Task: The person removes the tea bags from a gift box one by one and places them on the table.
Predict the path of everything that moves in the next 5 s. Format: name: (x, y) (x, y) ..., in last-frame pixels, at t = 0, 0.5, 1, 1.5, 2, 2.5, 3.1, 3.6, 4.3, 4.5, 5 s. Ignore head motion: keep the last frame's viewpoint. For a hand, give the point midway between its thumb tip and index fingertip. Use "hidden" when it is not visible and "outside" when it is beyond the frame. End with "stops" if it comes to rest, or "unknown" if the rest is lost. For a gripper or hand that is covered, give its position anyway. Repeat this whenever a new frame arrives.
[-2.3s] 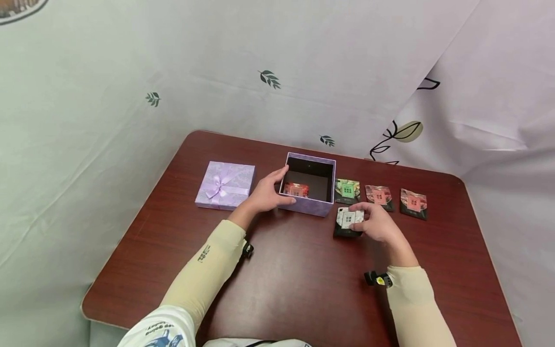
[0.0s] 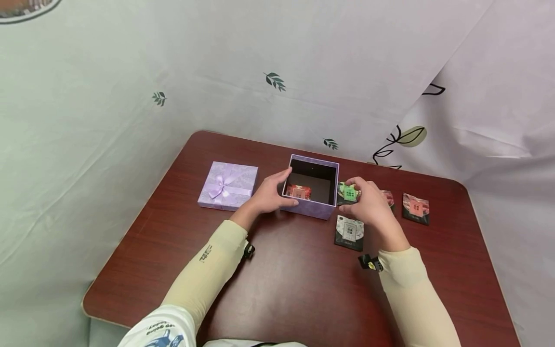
right hand: (342, 196) (326, 191) (315, 186) (307, 185) (302, 184) (301, 185) (301, 185) (299, 185) (297, 185) (296, 186) (300, 181)

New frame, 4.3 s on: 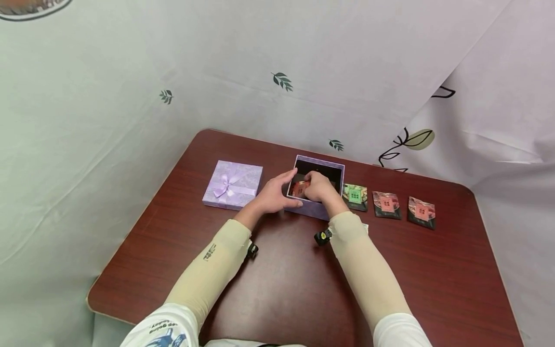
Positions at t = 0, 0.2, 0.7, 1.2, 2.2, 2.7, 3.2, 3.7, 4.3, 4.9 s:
red tea bag: (300, 189) (300, 188) (304, 185) (310, 182) (329, 179) (336, 182) (341, 187) (351, 194) (366, 203) (379, 216)
right hand: (302, 186) (301, 186) (305, 182) (310, 179) (327, 177) (335, 180) (341, 185) (349, 193) (365, 201) (380, 214)

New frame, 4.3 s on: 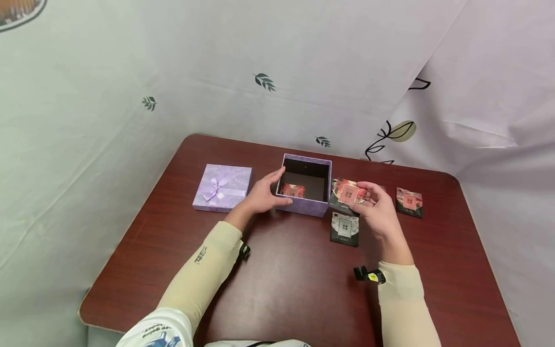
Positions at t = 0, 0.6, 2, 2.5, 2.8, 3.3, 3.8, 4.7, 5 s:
red tea bag: (349, 196) (362, 208) (377, 227) stops
right hand: (351, 195) (367, 207) (383, 228) (384, 230) (384, 224) (375, 200) (347, 188) (308, 181) (304, 182)

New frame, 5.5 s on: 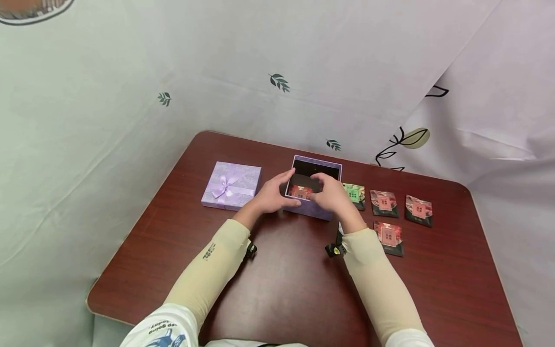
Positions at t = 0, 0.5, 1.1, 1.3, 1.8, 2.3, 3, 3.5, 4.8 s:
red tea bag: (301, 193) (301, 193) (301, 193) (301, 193) (297, 192) (298, 191) (299, 188) (302, 185) (315, 179)
right hand: (307, 186) (302, 190) (299, 191) (297, 191) (300, 191) (302, 191) (300, 187) (300, 185) (312, 175)

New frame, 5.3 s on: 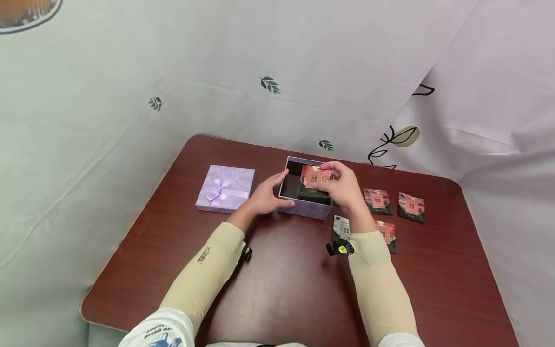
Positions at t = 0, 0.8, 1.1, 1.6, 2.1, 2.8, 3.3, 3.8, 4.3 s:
red tea bag: (316, 181) (331, 189) (342, 191) (358, 200) (381, 210) (405, 222) (412, 229) (418, 237) hidden
right hand: (314, 176) (333, 185) (343, 187) (361, 195) (383, 206) (409, 218) (416, 225) (421, 234) unknown

